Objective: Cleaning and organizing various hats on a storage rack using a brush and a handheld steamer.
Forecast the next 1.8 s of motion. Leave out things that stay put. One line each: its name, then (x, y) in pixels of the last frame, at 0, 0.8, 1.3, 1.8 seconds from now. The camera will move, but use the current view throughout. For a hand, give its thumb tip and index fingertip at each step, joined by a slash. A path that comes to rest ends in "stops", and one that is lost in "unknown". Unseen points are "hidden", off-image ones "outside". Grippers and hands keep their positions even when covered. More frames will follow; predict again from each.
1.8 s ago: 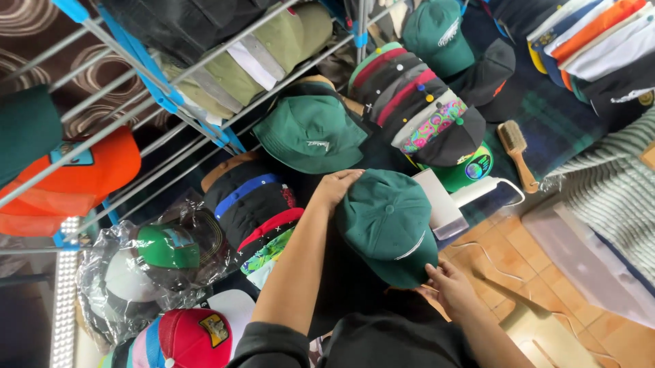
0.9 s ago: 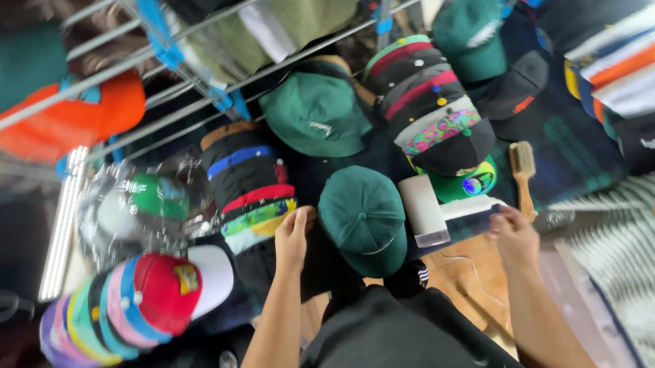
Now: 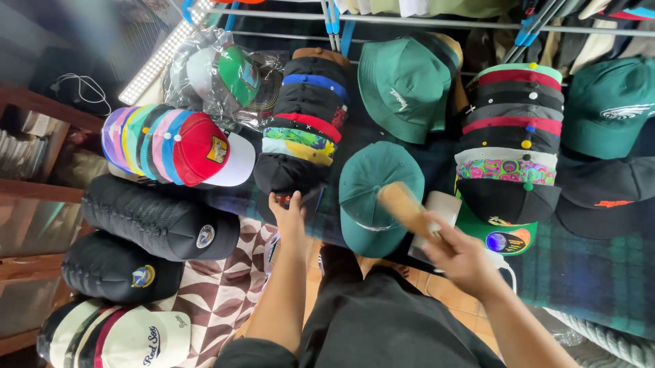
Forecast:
dark green baseball cap: (379, 196) (375, 202) (376, 192) (363, 194)
wooden brush: (413, 217) (348, 176) (319, 211) (411, 143)
left hand: (297, 191)/(271, 194) (343, 220)/(344, 212) (335, 233)/(343, 221) (325, 235)/(338, 223)
right hand: (425, 247)/(429, 216) (368, 190)/(382, 187) (339, 205)/(343, 211) (425, 152)/(431, 149)

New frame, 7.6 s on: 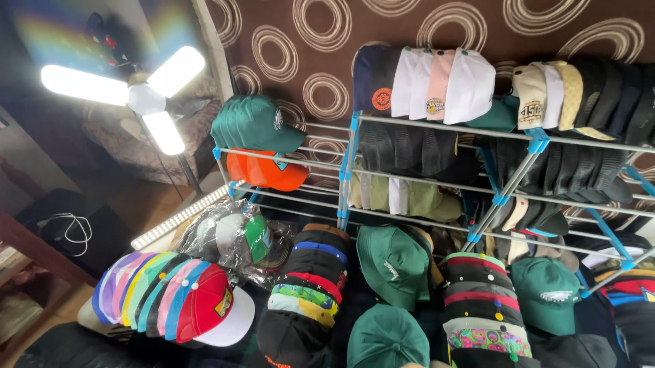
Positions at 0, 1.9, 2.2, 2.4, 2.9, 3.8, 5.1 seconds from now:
dark green baseball cap: (388, 339) hidden outside outside outside outside outside

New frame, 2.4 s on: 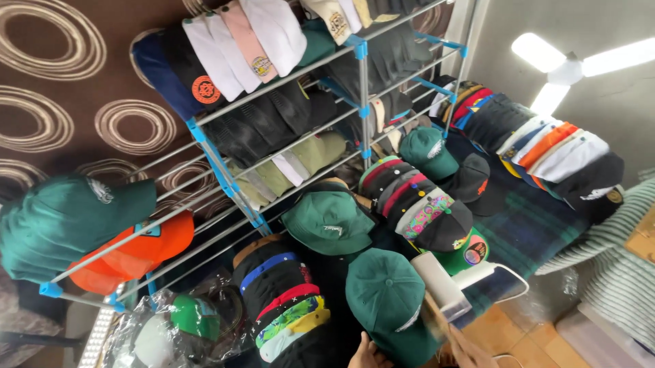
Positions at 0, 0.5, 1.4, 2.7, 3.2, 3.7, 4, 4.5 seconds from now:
dark green baseball cap: (389, 303) (386, 294) (383, 302) (376, 301) (377, 299) (379, 297) (387, 299) (396, 306)
wooden brush: (438, 321) (402, 320) (394, 366) (501, 225) (497, 223) stops
white handheld steamer: (444, 284) (444, 284) (444, 284) (444, 284) (434, 272) (418, 254) (373, 255) (324, 298)
left hand: (363, 327)/(385, 333) (358, 333)/(387, 338) (352, 340)/(380, 343) (368, 340)/(374, 347) unknown
right hand: (453, 356)/(450, 337) (419, 328)/(403, 311) outside (495, 247)/(485, 233) unknown

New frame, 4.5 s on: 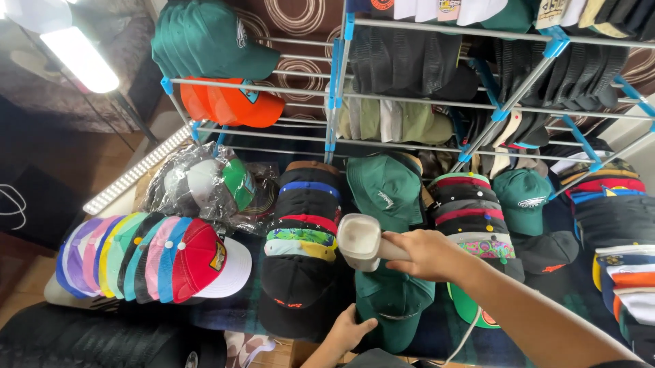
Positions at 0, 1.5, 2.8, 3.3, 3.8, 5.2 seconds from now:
dark green baseball cap: (394, 302) (395, 283) (394, 283) (394, 282) (395, 291) (388, 283)
white handheld steamer: (363, 243) (430, 205) (506, 259) (489, 267) (495, 300) (428, 227)
left hand: (377, 316)/(369, 310) (326, 289)/(353, 299) (338, 287)/(360, 299) (388, 317)/(360, 313) (386, 317)/(356, 314) (341, 300)/(357, 307)
right hand: (388, 266)/(383, 234) (438, 222)/(438, 216) (494, 286)/(494, 278) (478, 300)/(484, 286) (480, 324)/(474, 320) (424, 261)/(430, 256)

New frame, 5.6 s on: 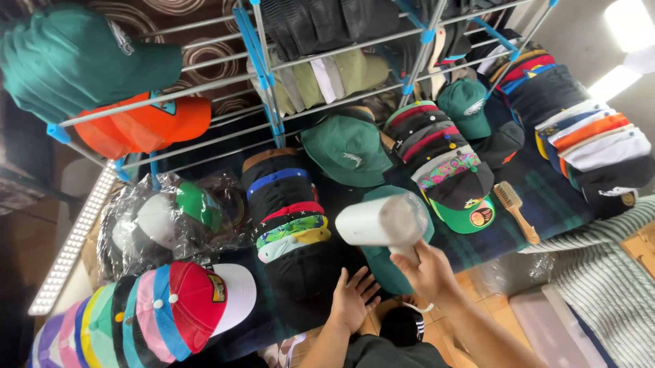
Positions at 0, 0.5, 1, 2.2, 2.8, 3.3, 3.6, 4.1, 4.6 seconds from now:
white handheld steamer: (385, 223) (408, 279) (410, 305) (478, 275) (438, 264) (494, 239) (470, 284) (411, 307) (484, 270)
right hand: (396, 255)/(398, 246) (420, 311)/(425, 310) (421, 338)/(427, 324) (481, 300)/(468, 307) (444, 297)/(446, 301) (498, 262)/(485, 269) (474, 307)/(464, 315) (422, 336)/(426, 331) (486, 294)/(478, 301)

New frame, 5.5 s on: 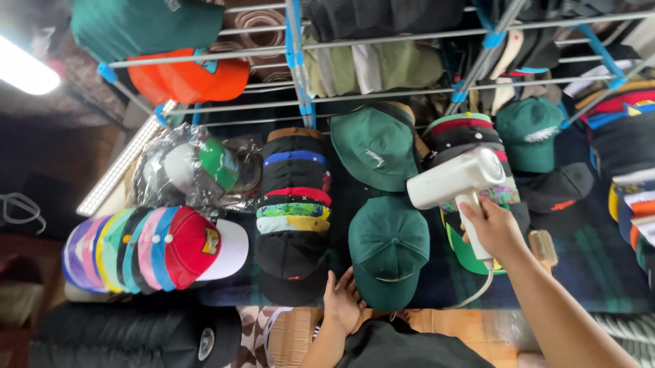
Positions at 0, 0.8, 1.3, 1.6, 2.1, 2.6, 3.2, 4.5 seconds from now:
dark green baseball cap: (389, 250) (389, 250) (389, 250) (389, 250) (389, 250) (389, 250) (395, 250) (405, 246)
white handheld steamer: (457, 182) (366, 203) (447, 222) (443, 273) (417, 323) (413, 337) (497, 264) (448, 268)
left hand: (330, 270)/(355, 267) (319, 274)/(343, 268) (325, 260)/(349, 263) (330, 261)/(352, 270) (340, 265)/(359, 279) (344, 264)/(364, 277) (344, 265)/(365, 270) (360, 272)/(367, 271)
right hand: (464, 206)/(465, 219) (383, 232)/(388, 216) (451, 258)/(457, 251) (441, 313)/(453, 324) (410, 361)/(421, 362) (413, 367)/(427, 364) (485, 295)/(481, 292) (559, 287)/(565, 273)

